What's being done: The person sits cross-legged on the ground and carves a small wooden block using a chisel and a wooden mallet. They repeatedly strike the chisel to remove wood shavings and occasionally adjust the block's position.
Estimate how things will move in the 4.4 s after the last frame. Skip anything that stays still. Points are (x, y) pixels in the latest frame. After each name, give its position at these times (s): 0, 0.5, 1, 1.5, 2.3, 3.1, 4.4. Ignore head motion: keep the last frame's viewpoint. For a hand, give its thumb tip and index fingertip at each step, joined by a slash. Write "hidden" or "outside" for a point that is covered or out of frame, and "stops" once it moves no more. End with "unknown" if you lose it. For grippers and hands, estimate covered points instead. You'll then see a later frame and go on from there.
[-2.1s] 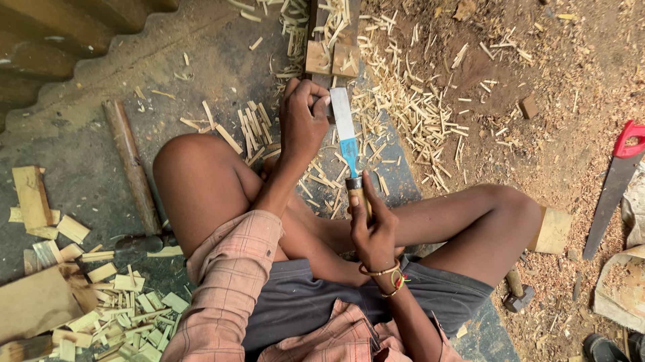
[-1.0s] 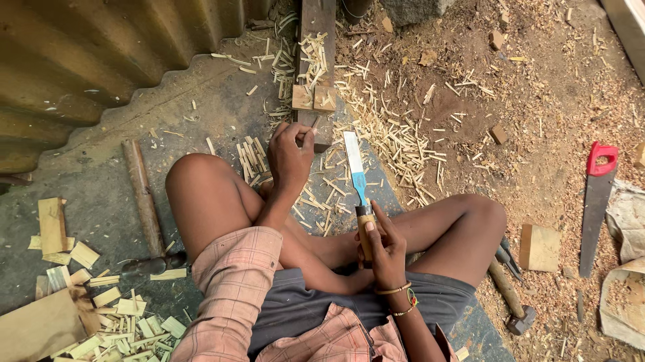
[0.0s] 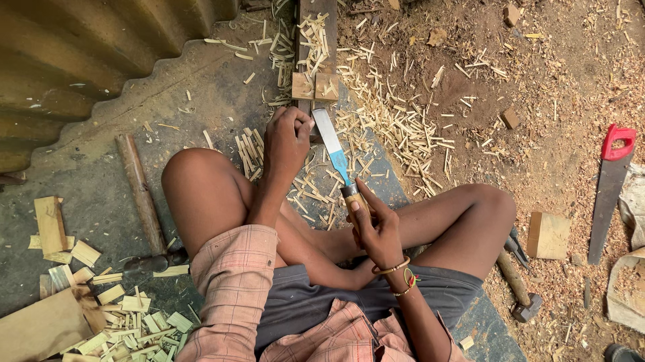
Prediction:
blue-bladed chisel with wooden handle: (343, 170) (343, 171) (334, 160) (357, 161) (352, 187) (345, 186) (348, 181)
thin wooden stick: (311, 109) (312, 105) (311, 101) (314, 106) (329, 152) (316, 145) hidden
left hand: (311, 124)/(305, 124) (309, 118)/(302, 119) (309, 115)/(304, 115) (314, 119)/(308, 113) (326, 158)/(328, 151) (307, 150)/(312, 141) (251, 137)/(249, 129)
right hand: (354, 204)/(357, 180) (355, 207)/(360, 181) (343, 198)/(352, 172) (363, 205)/(370, 176) (359, 224)/(365, 197) (353, 223)/(358, 197) (356, 216)/(358, 197)

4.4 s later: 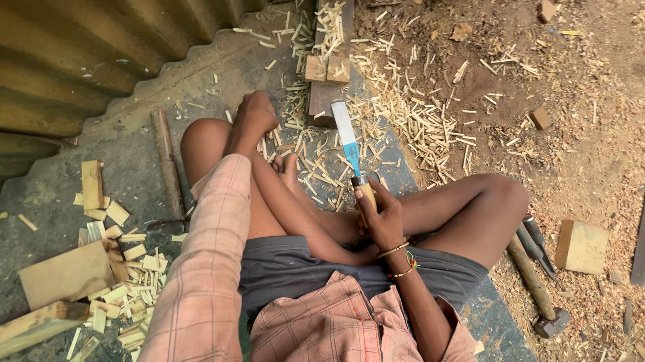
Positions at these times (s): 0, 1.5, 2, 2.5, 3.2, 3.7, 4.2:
blue-bladed chisel with wooden handle: (354, 161) (367, 149) (387, 158) (358, 165) stops
thin wooden stick: hidden (296, 101) (310, 104) (324, 106) (330, 107) (327, 107) (326, 102)
left hand: (270, 121)/(269, 115) (289, 103)/(288, 96) (325, 116)/(321, 113) (326, 120)/(319, 119) (325, 121)/(323, 116) (327, 124)/(324, 116) (329, 121)/(325, 109)
right hand: (359, 194)/(364, 178) (373, 188)/(379, 165) (385, 194)/(401, 174) (365, 203)/(375, 182) (365, 204)/(374, 181) (369, 203)/(378, 180) (370, 202)/(377, 180)

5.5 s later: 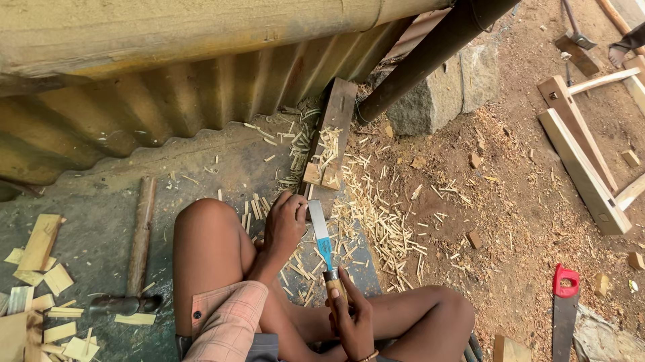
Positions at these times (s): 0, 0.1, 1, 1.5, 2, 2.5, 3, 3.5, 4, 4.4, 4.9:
blue-bladed chisel with wooden handle: (326, 255) (325, 254) (320, 235) (333, 249) (328, 249) (314, 239) (325, 239) (322, 249) (326, 245) (318, 233) (335, 237)
left hand: (303, 205)/(302, 203) (303, 204)/(301, 202) (302, 199)/(301, 194) (304, 202)/(300, 198) (304, 200)/(294, 193) (303, 202)/(291, 193) (302, 203)/(299, 202) (305, 202)/(301, 200) (310, 200)/(305, 198) (309, 201)/(302, 191) (309, 203)/(311, 198)
right hand: (334, 290)/(340, 269) (333, 291)/(340, 268) (326, 264)/(335, 242) (344, 286)/(347, 264) (337, 285)/(343, 262) (317, 276)/(323, 252) (327, 278)/(339, 251) (332, 284)/(337, 261) (333, 276)/(340, 255) (323, 261)/(329, 239) (339, 271)/(347, 252)

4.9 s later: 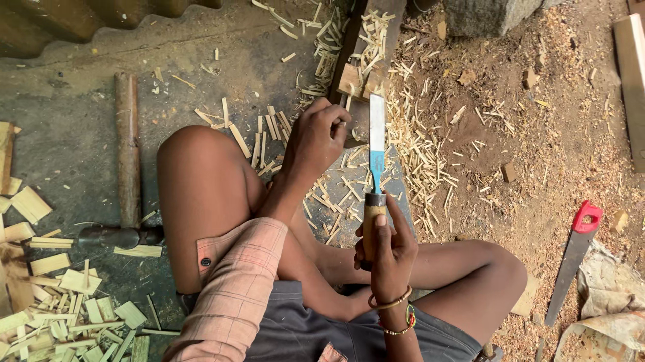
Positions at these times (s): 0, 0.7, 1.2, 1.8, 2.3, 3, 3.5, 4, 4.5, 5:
blue-bladed chisel with wooden handle: (376, 173) (374, 178) (367, 178) (369, 181) (369, 189) (358, 159) (367, 183) (362, 189) (351, 177) (356, 165)
right hand: (381, 217)/(386, 191) (370, 225)/(385, 199) (368, 223)/(379, 199) (370, 228)/(383, 201) (372, 234)/(383, 203) (354, 198)/(372, 171) (377, 227)/(377, 213) (364, 231)/(371, 214) (350, 218)/(364, 202) (357, 196)/(368, 182)

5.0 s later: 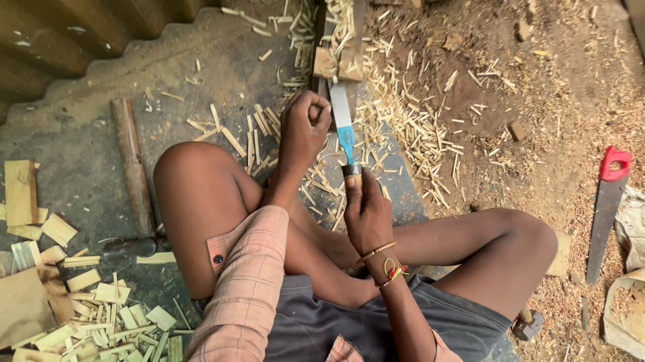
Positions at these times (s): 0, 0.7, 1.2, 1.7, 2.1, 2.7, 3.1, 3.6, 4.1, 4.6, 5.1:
blue-bladed chisel with wooden handle: (348, 148) (362, 154) (358, 162) (353, 164) (353, 155) (367, 175) (366, 174) (356, 172) (344, 155) (337, 138) (341, 156)
thin wooden stick: (330, 85) (334, 93) (332, 84) (328, 88) (329, 92) (330, 98) (328, 96) (328, 93) (325, 91) (322, 89) (320, 87)
left hand: (326, 109)/(323, 107) (328, 107)/(327, 95) (324, 105)/(322, 101) (324, 107)/(318, 105) (325, 116)/(317, 112) (327, 115)/(320, 115) (327, 116)/(320, 115) (325, 115)/(318, 112) (324, 120)/(321, 117) (307, 102)/(304, 95) (308, 109)/(312, 98)
right hand: (353, 178)/(362, 163) (372, 189)/(371, 174) (369, 198)/(373, 179) (360, 202)/(369, 187) (358, 190)/(364, 178) (378, 214)/(386, 187) (377, 211)/(385, 187) (360, 210)/(372, 184) (348, 195)/(361, 174) (344, 182)/(353, 153) (353, 197)/(364, 169)

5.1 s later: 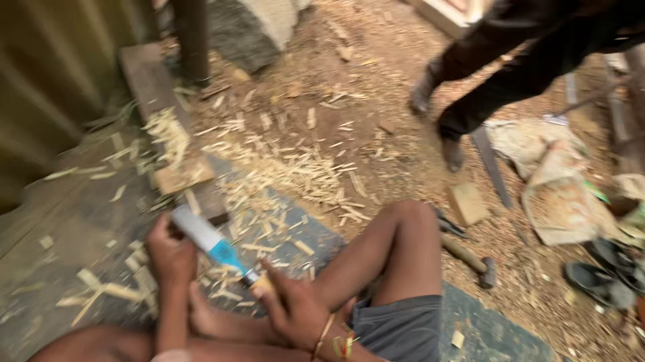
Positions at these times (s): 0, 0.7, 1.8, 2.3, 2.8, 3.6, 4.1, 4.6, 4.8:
blue-bladed chisel with wooden handle: (232, 260) (253, 259) (246, 252) (249, 241) (279, 237) (267, 240) (248, 255) (239, 251) (237, 249)
left hand: (191, 227)/(190, 216) (198, 220)/(189, 226) (198, 219)/(186, 230) (198, 227)/(193, 217) (199, 223)/(196, 216) (197, 224)/(186, 212) (196, 219)/(168, 214) (193, 220)/(163, 215) (197, 220)/(173, 216)
right hand: (263, 293)/(262, 257) (277, 290)/(281, 265) (270, 284)/(272, 259) (273, 271)/(269, 251) (300, 269)/(296, 249) (284, 280)/(288, 250) (271, 292)/(273, 255) (256, 289)/(261, 255) (254, 286)/(260, 256)

